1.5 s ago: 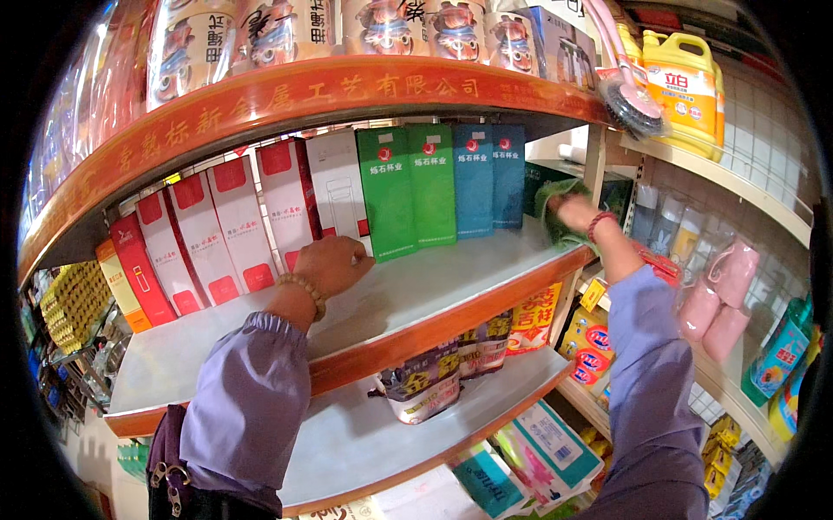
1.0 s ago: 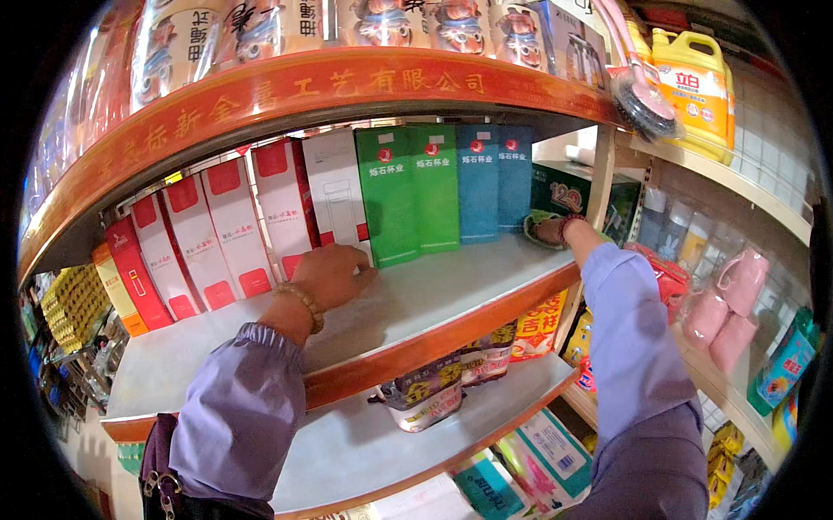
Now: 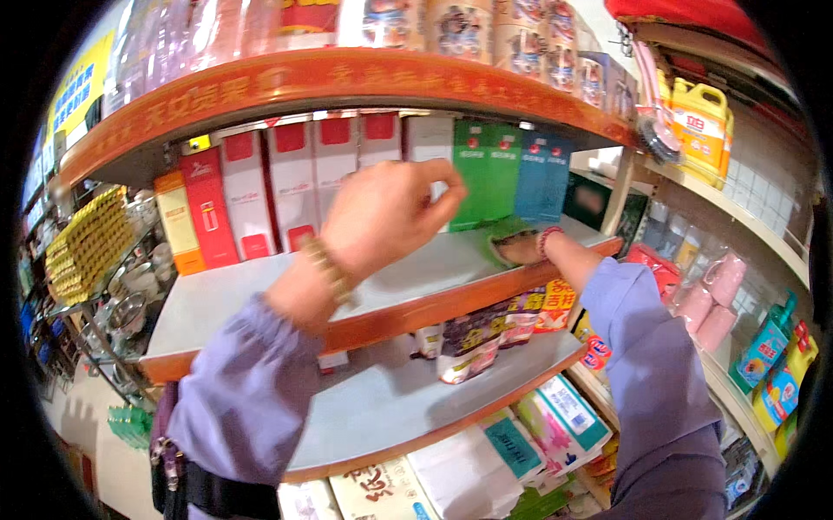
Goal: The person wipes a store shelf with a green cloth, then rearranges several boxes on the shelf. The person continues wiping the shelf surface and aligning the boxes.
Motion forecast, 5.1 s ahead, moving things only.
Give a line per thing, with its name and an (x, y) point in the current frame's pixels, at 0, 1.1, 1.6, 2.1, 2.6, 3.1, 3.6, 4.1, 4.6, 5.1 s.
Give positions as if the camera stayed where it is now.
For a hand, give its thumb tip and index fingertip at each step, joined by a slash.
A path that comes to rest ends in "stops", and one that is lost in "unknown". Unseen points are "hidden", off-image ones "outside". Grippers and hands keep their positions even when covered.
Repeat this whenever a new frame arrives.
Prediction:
green cloth: (505, 242) (252, 280) (240, 286) (424, 252) (552, 231) (565, 226) (570, 229) (551, 234) (393, 263) (235, 277)
left hand: (452, 197)/(445, 194) (192, 315)/(188, 276) (182, 315)/(175, 274) (179, 319)/(179, 297) (173, 324)/(175, 319) (169, 328)/(172, 330) (175, 326)/(178, 321) (183, 325)/(193, 308) (200, 316)/(203, 293) (191, 312)/(180, 267)
right hand: (488, 250)/(486, 239) (225, 322)/(228, 292) (200, 344)/(196, 325) (433, 275)/(410, 266) (550, 241)/(544, 238) (565, 221)/(565, 221) (567, 230)/(567, 226) (544, 255)/(542, 249) (388, 288)/(378, 271) (211, 329)/(196, 313)

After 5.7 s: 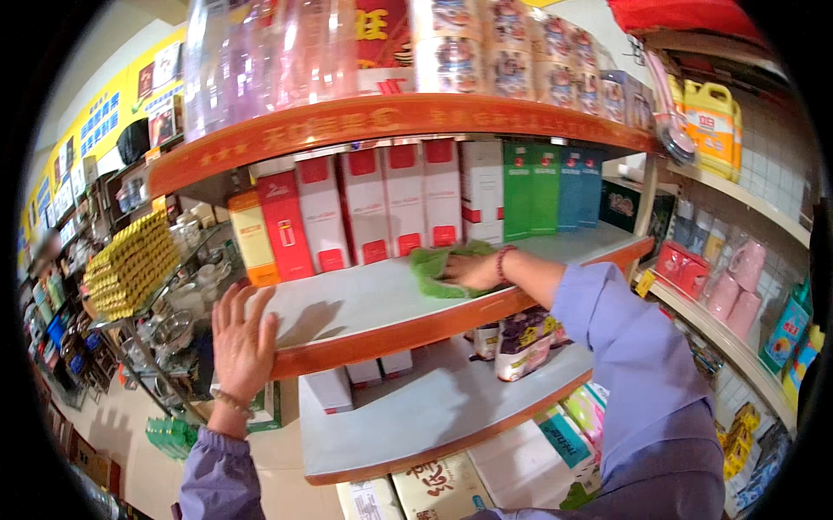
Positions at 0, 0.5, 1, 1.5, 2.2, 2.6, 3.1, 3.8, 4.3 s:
green cloth: (445, 269) (589, 238) (597, 233) (580, 243) (383, 287) (333, 285) (355, 292) (363, 289) (375, 290)
left hand: (269, 320)/(267, 294) (263, 323)/(261, 313) (259, 327)/(252, 325) (263, 324)/(264, 313) (289, 318)/(280, 282) (298, 313)/(277, 270) (309, 311)/(294, 294) (319, 309)/(306, 317) (318, 312)/(303, 296)
right hand: (448, 292)/(423, 280) (597, 250)/(590, 246) (596, 233)/(588, 223) (576, 255)/(575, 253) (376, 319)/(369, 306) (306, 333)/(287, 315) (355, 318)/(336, 311) (372, 309)/(350, 298) (376, 304)/(359, 301)

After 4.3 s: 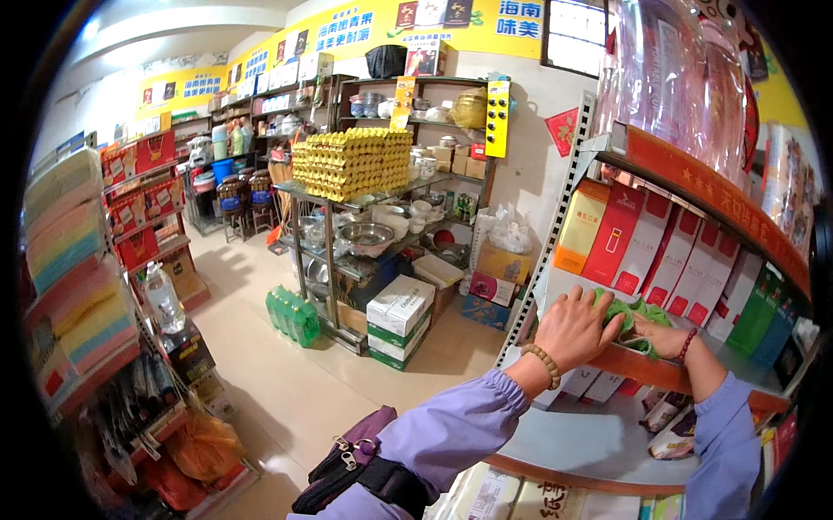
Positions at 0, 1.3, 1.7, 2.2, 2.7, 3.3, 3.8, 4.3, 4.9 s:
green cloth: (631, 322) (656, 343) (647, 338) (642, 337) (642, 337) (640, 340) (648, 342) (638, 335) (607, 311)
left hand: (617, 320)/(604, 299) (321, 427)/(328, 425) (329, 423)/(336, 422) (331, 422)/(337, 422) (335, 424)/(340, 424) (335, 425)/(339, 426) (333, 429)/(336, 431) (320, 444)/(323, 446) (337, 477)/(338, 478)
right hand: (628, 334)/(612, 323) (647, 361)/(639, 349) (636, 354)/(628, 343) (630, 352)/(625, 341) (630, 355)/(621, 342) (631, 353)/(622, 340) (638, 356)/(629, 343) (635, 346)/(625, 333) (581, 309)/(583, 301)

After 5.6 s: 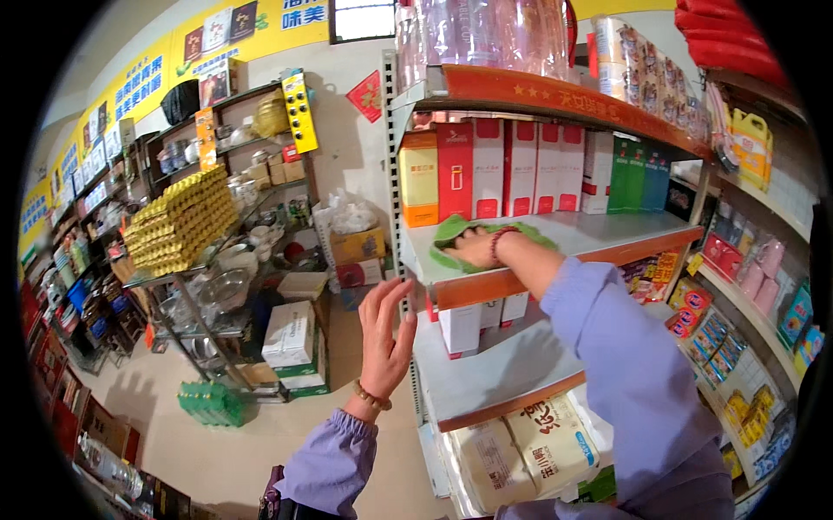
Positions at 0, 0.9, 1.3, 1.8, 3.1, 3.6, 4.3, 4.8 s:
green cloth: (475, 243) (551, 230) (636, 223) (659, 221) (551, 233) (413, 245) (597, 233) (670, 224)
left hand: (411, 319)/(408, 289) (537, 248)/(532, 234) (530, 255)/(521, 245) (526, 256)/(520, 250) (543, 243)/(537, 222) (536, 254)/(546, 231) (503, 235)/(497, 225) (489, 241)/(484, 238)
right hand: (451, 261)/(438, 255) (545, 252)/(523, 246) (637, 235)/(623, 228) (658, 224)/(652, 221) (540, 254)/(527, 241) (426, 279)/(410, 267) (605, 246)/(587, 235) (667, 235)/(664, 229)

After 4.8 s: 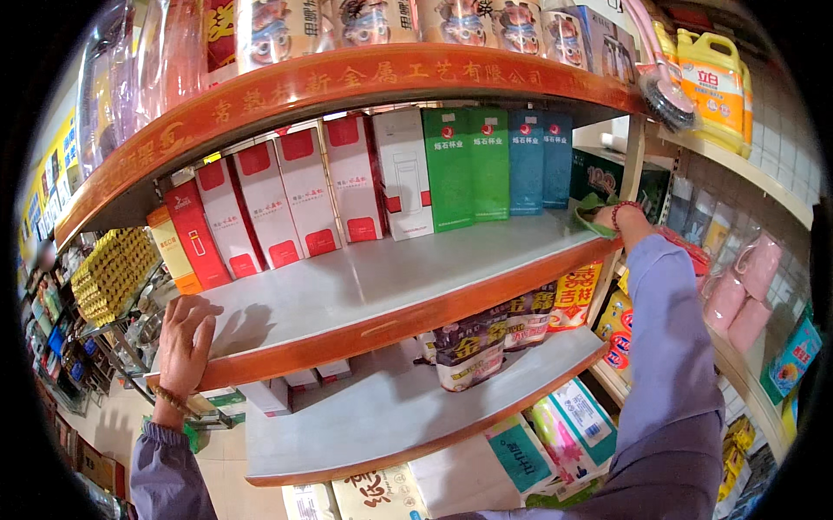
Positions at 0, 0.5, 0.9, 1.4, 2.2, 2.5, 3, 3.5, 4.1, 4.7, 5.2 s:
green cloth: (594, 216) (582, 222) (610, 202) (535, 250) (312, 237) (210, 327) (254, 308) (450, 248) (574, 219) (502, 209) (246, 363)
left hand: (207, 322)/(212, 315) (208, 323)/(212, 317) (213, 319)/(218, 314) (216, 322)/(221, 314) (158, 316)/(163, 302) (160, 321)/(149, 291) (169, 326)/(171, 307) (163, 330)/(168, 322) (156, 336)/(164, 338) (277, 320)/(238, 239) (224, 315)/(240, 285)
right hand: (586, 233)/(587, 223) (563, 216)/(579, 216) (610, 167)/(611, 174) (533, 258)/(541, 240) (285, 203)/(287, 197) (183, 335)/(185, 302) (254, 326)/(236, 325) (449, 261)/(429, 245) (578, 218)/(571, 210) (499, 141)/(479, 166) (572, 183)/(569, 171)

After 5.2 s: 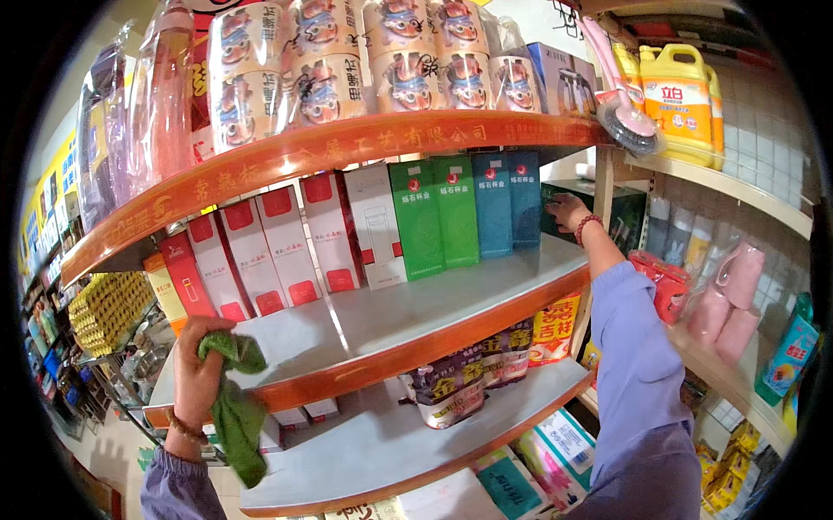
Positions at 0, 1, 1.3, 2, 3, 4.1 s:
tall blue box: (493, 205) (493, 205) (493, 205) (493, 205) (475, 207) (482, 213)
left hand: (217, 357)/(230, 331) (239, 376)/(253, 358) (240, 375)/(252, 358) stops
right hand: (550, 218)/(546, 207) (555, 229)/(541, 215) (550, 222)/(549, 204) (512, 190)/(508, 155) (487, 176)/(499, 152) (483, 177)/(506, 141)

